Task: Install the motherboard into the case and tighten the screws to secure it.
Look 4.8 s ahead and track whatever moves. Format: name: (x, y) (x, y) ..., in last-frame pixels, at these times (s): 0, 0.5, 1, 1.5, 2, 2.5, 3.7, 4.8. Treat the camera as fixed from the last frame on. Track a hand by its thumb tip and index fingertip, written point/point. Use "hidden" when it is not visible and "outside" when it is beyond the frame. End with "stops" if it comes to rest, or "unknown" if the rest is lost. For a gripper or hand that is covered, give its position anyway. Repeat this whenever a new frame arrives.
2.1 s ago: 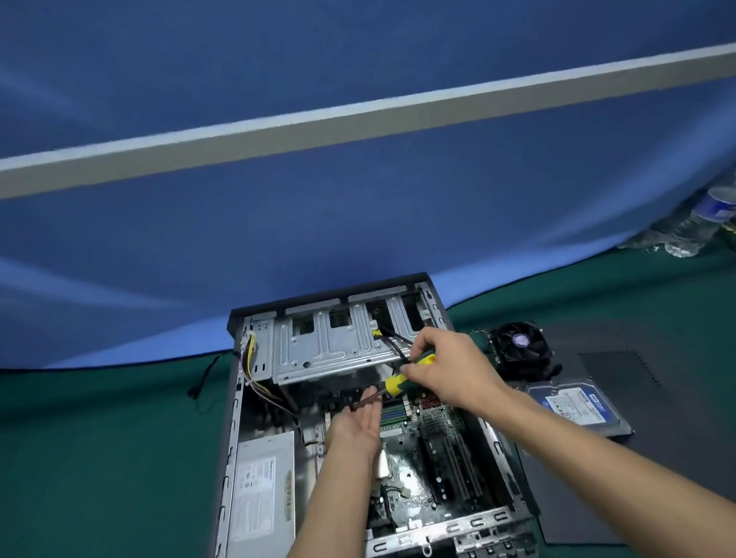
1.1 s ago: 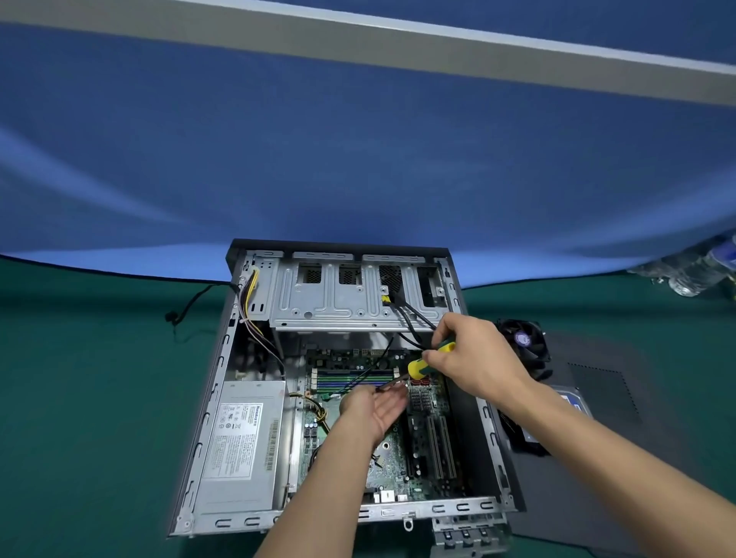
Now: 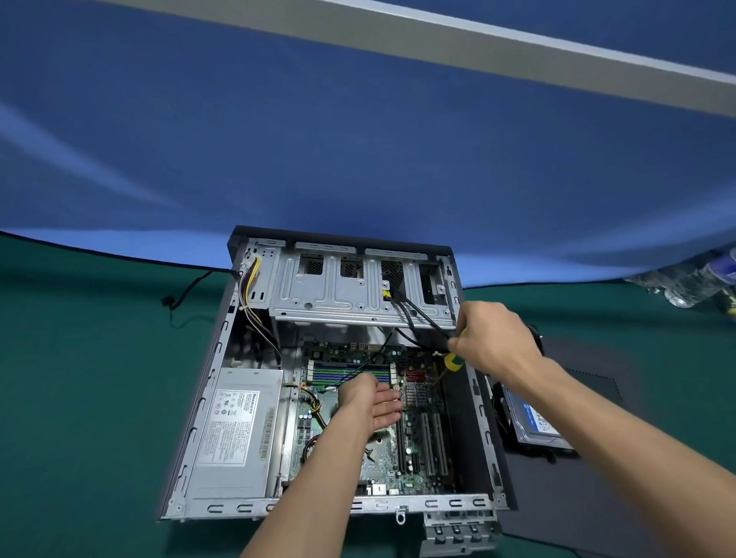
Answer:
right hand: (458, 339)/(464, 334) (447, 335)/(454, 328) (445, 334)/(452, 329) (447, 338)/(453, 335) (437, 324)/(457, 331) (431, 330)/(449, 322) (443, 335)/(451, 325) (453, 350)/(453, 346)

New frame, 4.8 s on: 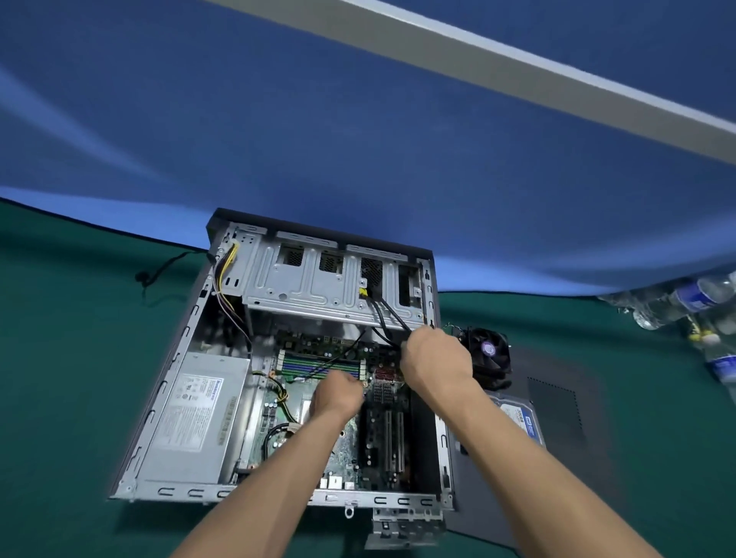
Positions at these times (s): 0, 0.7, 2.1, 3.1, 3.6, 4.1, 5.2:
right hand: (420, 354)/(421, 349) (428, 343)/(435, 322) (411, 335)/(429, 330) (422, 340)/(427, 328) (420, 344)/(422, 323) (414, 347)/(420, 327) (422, 348)/(418, 337)

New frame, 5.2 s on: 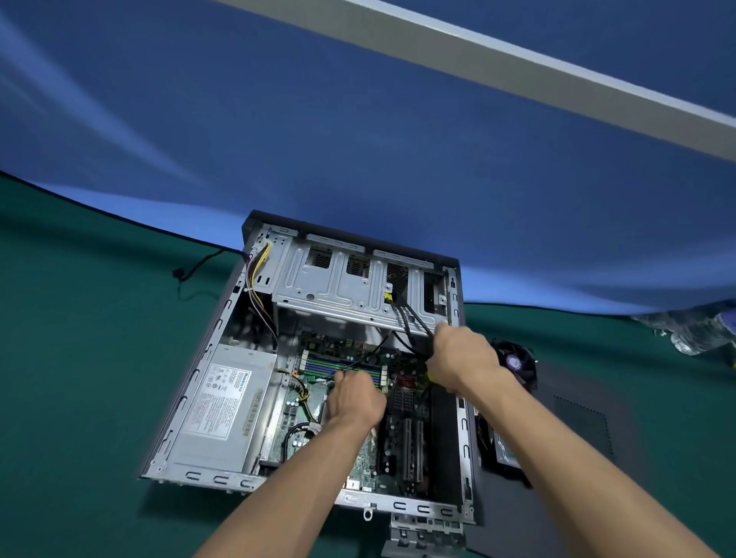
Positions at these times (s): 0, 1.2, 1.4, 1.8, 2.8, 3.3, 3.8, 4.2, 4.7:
yellow and green screwdriver: (431, 376) (435, 376) (436, 375) (436, 379) (515, 366) (453, 383) (444, 379) (479, 378) (524, 365)
left hand: (368, 391)/(370, 398) (367, 390)/(366, 396) (367, 391)/(367, 398) (367, 391)/(367, 399) (471, 354)/(462, 368) (469, 348)/(471, 363) (464, 348)/(469, 363) (463, 344)/(461, 363) (488, 350)/(491, 383)
right hand: (447, 354)/(443, 344) (443, 344)/(446, 340) (450, 354)/(448, 341) (445, 353)/(449, 348) (495, 367)/(509, 392) (446, 384)/(441, 384) (442, 384)/(438, 390) (461, 375)/(464, 393) (489, 364)/(492, 382)

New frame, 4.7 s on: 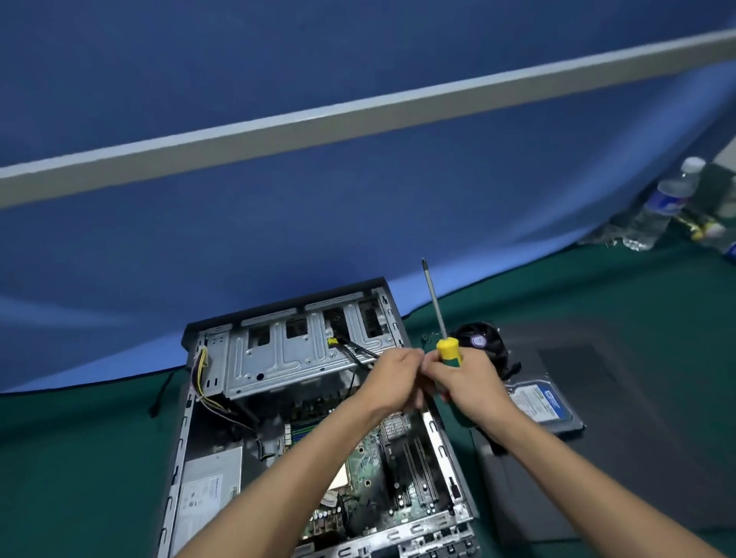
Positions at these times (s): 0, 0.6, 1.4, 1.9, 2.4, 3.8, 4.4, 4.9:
yellow and green screwdriver: (449, 349) (373, 340) (358, 379) (365, 382) (356, 392) (401, 476) (400, 477) (391, 483)
small metal screw: hidden hidden (274, 374) (293, 386) (323, 418) (377, 530) (376, 532) hidden
left hand: (417, 349)/(427, 379) (305, 340)/(310, 345) (272, 365)/(285, 360) (297, 377)/(312, 371) (331, 410)/(350, 407) (360, 434)/(357, 459) stops
right hand: (421, 362)/(426, 378) (363, 349)/(365, 356) (348, 390)/(362, 375) (380, 386)/(379, 372) (363, 378)/(367, 373) (393, 456)/(398, 448) (390, 457)/(399, 447) (384, 478)/(376, 448)

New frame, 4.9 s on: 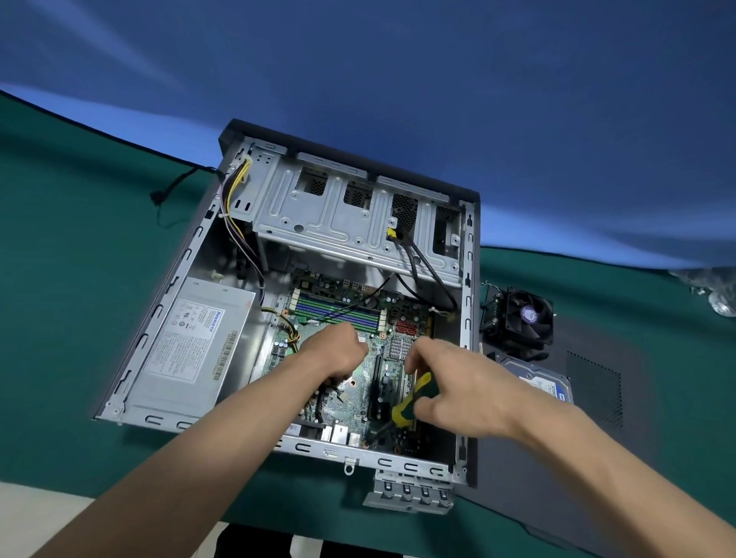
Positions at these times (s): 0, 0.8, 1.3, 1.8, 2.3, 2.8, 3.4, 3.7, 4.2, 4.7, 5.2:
yellow and green screwdriver: (404, 414) (387, 417) (397, 427) (396, 433) (404, 435) (403, 429) (405, 430) (399, 430) (404, 430) (397, 424) (397, 429)
right hand: (400, 406)/(401, 372) (376, 389)/(390, 367) (391, 393)/(407, 367) (389, 407)/(405, 373) (405, 414)/(421, 390) (400, 397)/(424, 373) (402, 409)/(418, 382) (398, 411)/(412, 389) (401, 392)/(423, 390) (395, 386)/(419, 377) (388, 396)/(412, 357)

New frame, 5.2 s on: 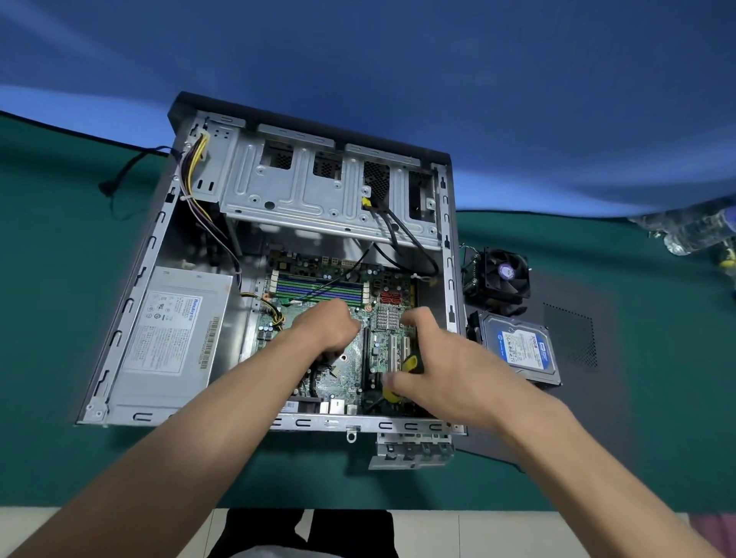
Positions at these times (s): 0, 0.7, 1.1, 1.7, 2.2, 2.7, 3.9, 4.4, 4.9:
yellow and green screwdriver: (393, 392) (387, 392) (391, 397) (434, 311) (531, 297) (459, 312) (449, 297) (548, 292) (550, 236)
left hand: (357, 320)/(345, 344) (354, 318)/(341, 343) (354, 318)/(342, 341) (350, 293)/(349, 318) (473, 263)/(463, 286) (485, 264)/(472, 289) (478, 258)/(468, 286) (497, 270)/(491, 284) (516, 215)/(533, 226)
right hand: (381, 362)/(400, 322) (378, 372)/(386, 340) (377, 383)/(404, 368) (441, 311)/(465, 320) (496, 283)/(512, 313) (447, 311)/(447, 312) (435, 303)/(431, 311) (509, 282)/(511, 290) (500, 213)/(512, 229)

